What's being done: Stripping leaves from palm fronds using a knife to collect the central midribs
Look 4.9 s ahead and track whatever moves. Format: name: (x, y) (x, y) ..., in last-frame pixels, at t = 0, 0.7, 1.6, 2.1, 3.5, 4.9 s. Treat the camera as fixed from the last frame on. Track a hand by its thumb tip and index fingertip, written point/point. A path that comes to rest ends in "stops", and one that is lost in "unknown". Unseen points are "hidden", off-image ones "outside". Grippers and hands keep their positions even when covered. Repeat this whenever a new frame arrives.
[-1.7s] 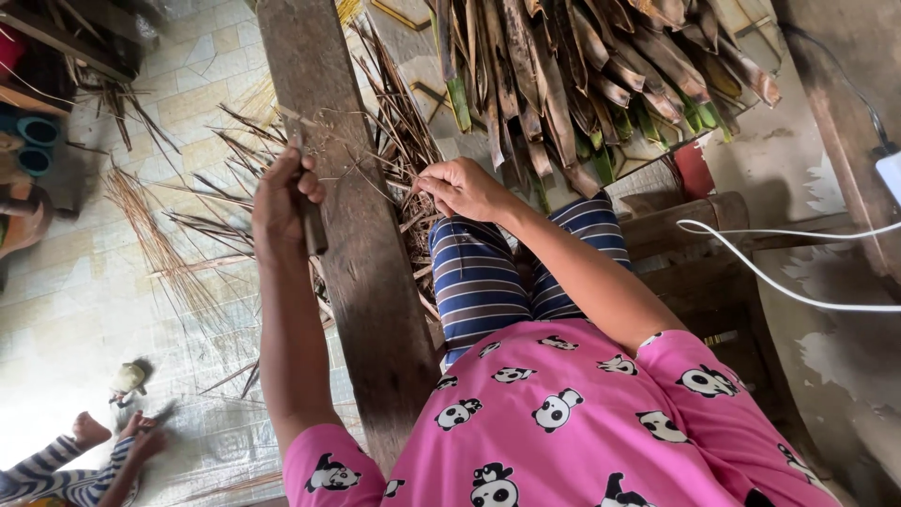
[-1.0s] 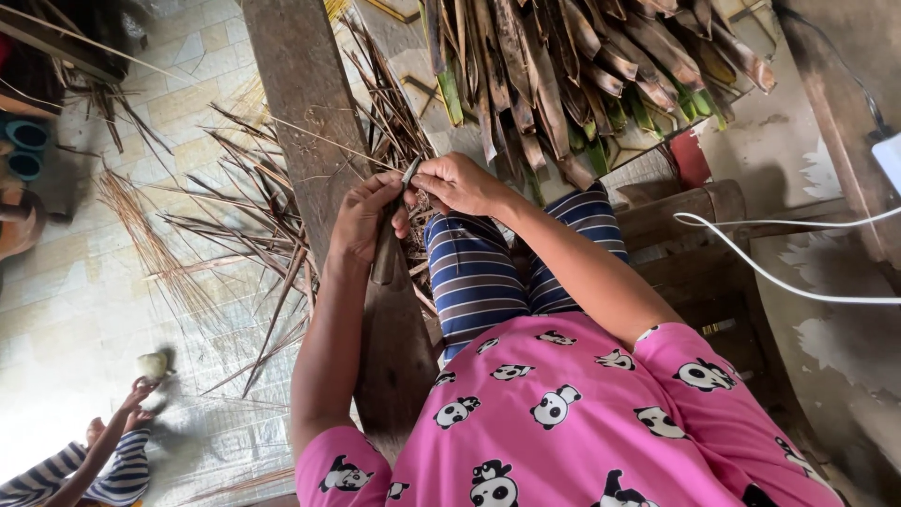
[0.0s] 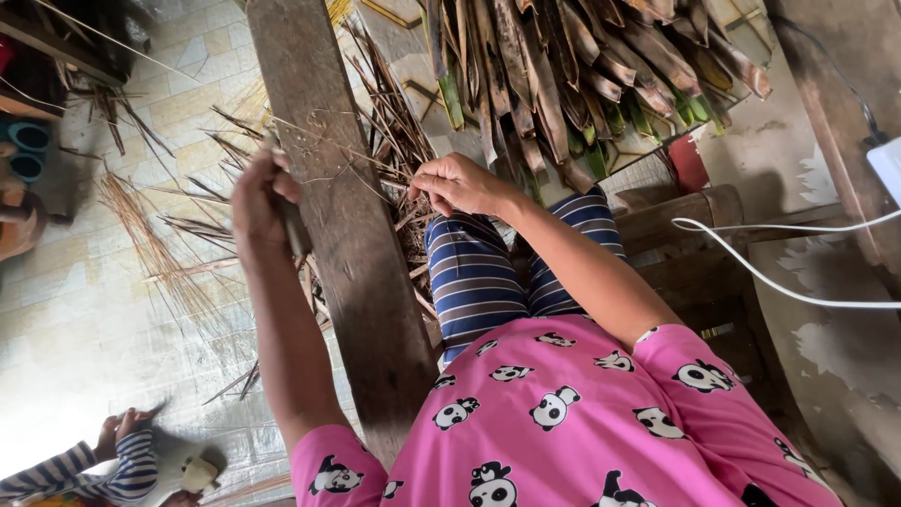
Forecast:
small knife with a dark handle: (286, 200) (353, 213) (371, 227) (263, 241) (336, 212) (249, 204)
long thin palm midrib: (289, 124) (288, 124) (283, 140) (283, 131) (297, 113) (336, 95)
left hand: (267, 151)/(282, 155) (349, 172)/(353, 163) (368, 193)/(374, 182) (256, 205)/(263, 194) (335, 168)/(347, 176) (265, 204)/(255, 206)
right hand: (414, 179)/(413, 200) (416, 181)/(420, 204) (411, 186)/(424, 207) (409, 187)/(411, 206) (416, 197)/(413, 218) (461, 217)/(453, 233)

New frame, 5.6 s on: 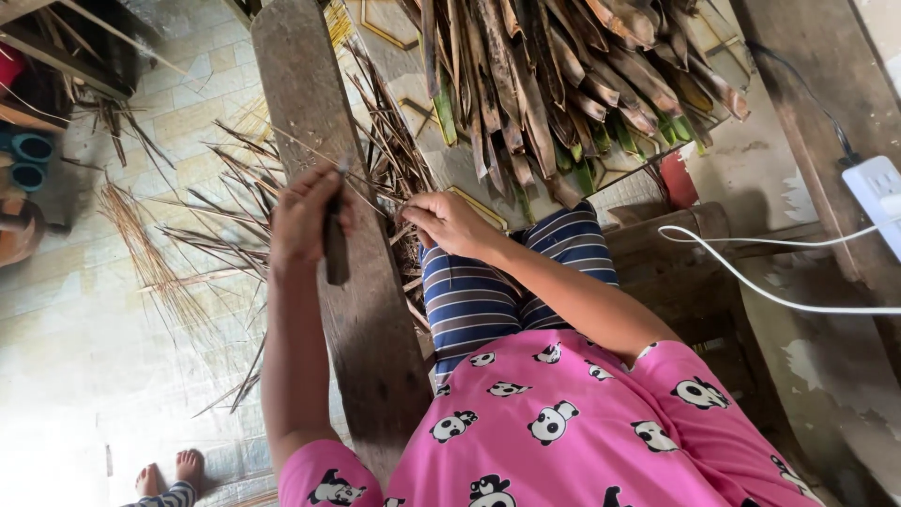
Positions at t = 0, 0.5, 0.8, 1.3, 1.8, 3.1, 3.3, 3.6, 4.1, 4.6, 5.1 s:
small knife with a dark handle: (336, 221) (375, 224) (376, 225) (318, 204) (374, 224) (276, 188) (291, 213) (370, 230) (321, 208) (345, 231) (355, 228)
long thin palm midrib: (289, 137) (282, 120) (278, 127) (284, 136) (299, 107) (297, 154) (296, 131) (292, 134) (291, 140) stops
left hand: (334, 176)/(341, 168) (373, 187)/(380, 176) (381, 192)/(384, 184) (312, 162)/(317, 163) (378, 187)/(381, 177) (259, 146)/(268, 143) (281, 161)/(293, 170) (373, 197)/(377, 185) (320, 167)/(324, 165) (350, 190)/(355, 182) (364, 191)/(369, 181)
right hand: (406, 210)/(403, 228) (409, 197)/(406, 202) (412, 204)/(403, 197) (411, 202)/(401, 202) (412, 191)/(411, 202) (412, 196)/(407, 212) (409, 196)/(403, 204) (413, 206)/(403, 202) (411, 206)/(399, 195) stops

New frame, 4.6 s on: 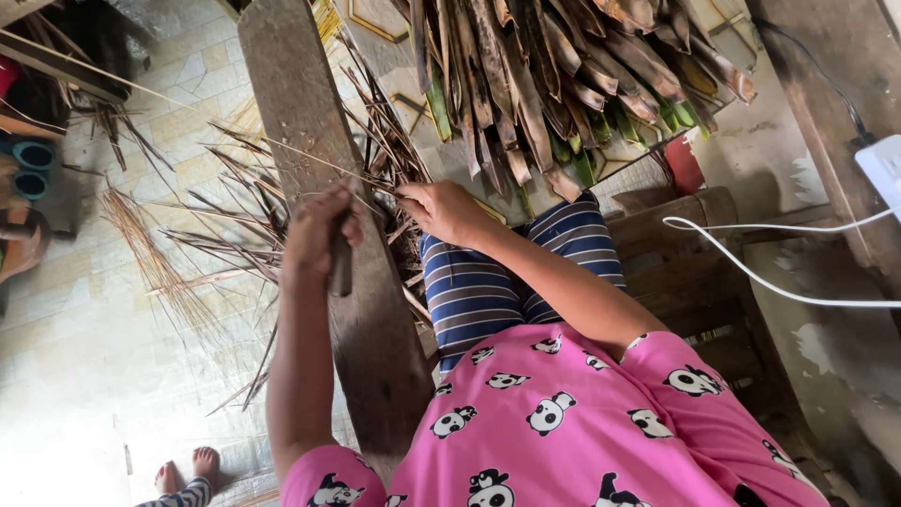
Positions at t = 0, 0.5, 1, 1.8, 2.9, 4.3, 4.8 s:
small knife with a dark handle: (342, 237) (353, 232) (268, 194) (361, 225) (374, 229) (366, 233) (275, 193)
long thin palm midrib: (282, 145) (281, 151) (289, 155) (294, 130) (284, 128) (280, 129) (288, 157)
left hand: (345, 194)/(350, 186) (360, 194)/(364, 184) (252, 154)/(259, 147) (357, 190)/(365, 181) (373, 196)/(381, 187) (366, 200)/(369, 186) (256, 155)/(261, 147)
right hand: (408, 210)/(397, 200) (407, 209)/(394, 198) (407, 207)/(393, 197) (410, 195)/(400, 204) (411, 191)/(407, 207) (410, 203)/(399, 205) (408, 205)/(402, 215)

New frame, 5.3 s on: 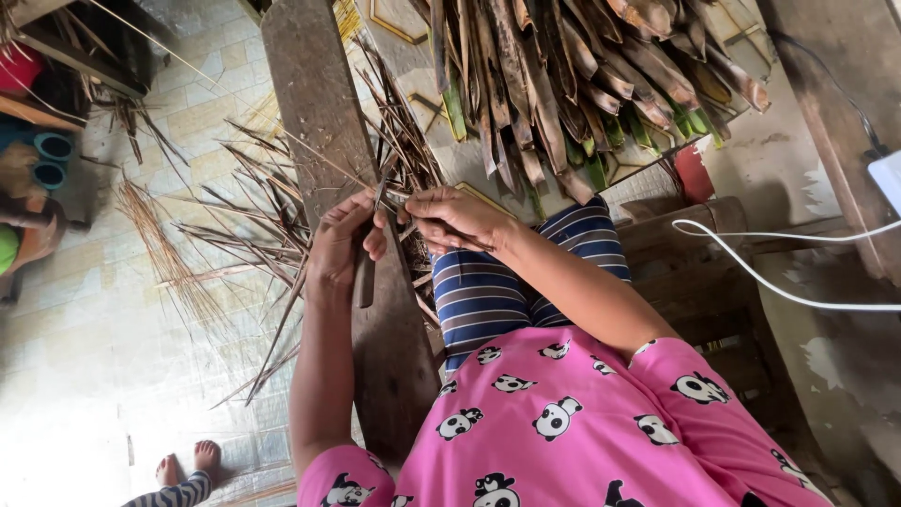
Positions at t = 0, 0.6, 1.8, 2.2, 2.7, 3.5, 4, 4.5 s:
small knife with a dark handle: (372, 237) (330, 229) (284, 215) (380, 247) (348, 237) (370, 245) (286, 224) (373, 239)
long thin palm midrib: (298, 141) (297, 150) (298, 157) (295, 135) (297, 154) (302, 163) (305, 149) (299, 152)
left hand: (369, 205)/(377, 195) (326, 183)/(338, 175) (266, 172)/(277, 163) (381, 210)/(384, 195) (345, 197)/(353, 188) (373, 209)/(378, 197) (269, 178)/(280, 179) (370, 204)/(377, 197)
right hand: (410, 207)/(400, 220) (416, 219)/(405, 232) (428, 228)/(413, 234) (423, 217)/(411, 205) (424, 215)/(412, 208) (429, 210)/(412, 200) (428, 213)/(416, 202) (424, 222)/(415, 218)

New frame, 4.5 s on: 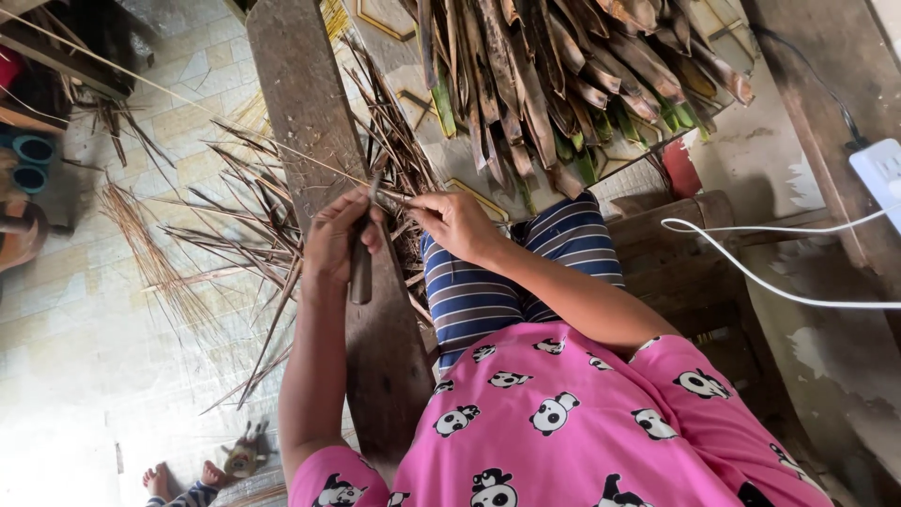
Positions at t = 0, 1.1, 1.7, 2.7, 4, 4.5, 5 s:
small knife with a dark handle: (365, 237) (268, 215) (368, 228) (395, 228) (403, 225) (331, 225) (390, 221)
long thin palm midrib: (289, 149) (298, 177) (298, 130) (285, 132) (290, 133) (293, 151) (278, 143)
left hand: (361, 202)/(368, 195) (254, 170)/(260, 159) (363, 195)/(367, 191) (398, 199)/(401, 192) (400, 201)/(404, 189) (314, 191)/(322, 176) (386, 194)/(390, 175)
right hand: (416, 219)/(406, 215) (420, 228)/(413, 235) (410, 214)/(403, 220) (409, 194)/(415, 209) (414, 191)/(417, 205) (414, 195)/(415, 209) (412, 189)/(395, 173)

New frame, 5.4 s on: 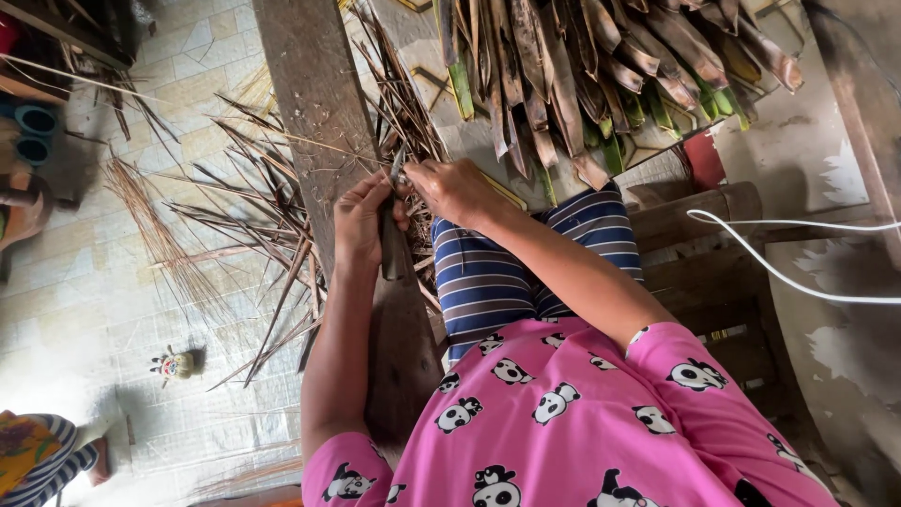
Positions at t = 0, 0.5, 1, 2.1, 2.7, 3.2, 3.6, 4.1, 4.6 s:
small knife with a dark handle: (390, 208) (327, 197) (396, 206) (397, 206) (396, 206) (384, 201) (355, 206) (387, 200) (390, 206)
long thin palm midrib: (282, 134) (298, 133) (294, 115) (289, 127) (289, 125) (291, 124) (288, 117) (290, 118) (292, 105)
left hand: (390, 182)/(391, 174) (317, 156)/(321, 148) (395, 177)/(397, 170) (400, 175)/(403, 165) (397, 175)/(398, 165) (383, 170)/(389, 162) (344, 162)/(349, 158) (385, 172)/(390, 158) (390, 171)/(396, 158)
right hand: (418, 182)/(400, 170) (422, 182)/(407, 172) (416, 176)/(403, 163) (416, 167)/(409, 166) (417, 164)/(412, 165) (418, 165)/(411, 168) (420, 163)/(414, 169) stops

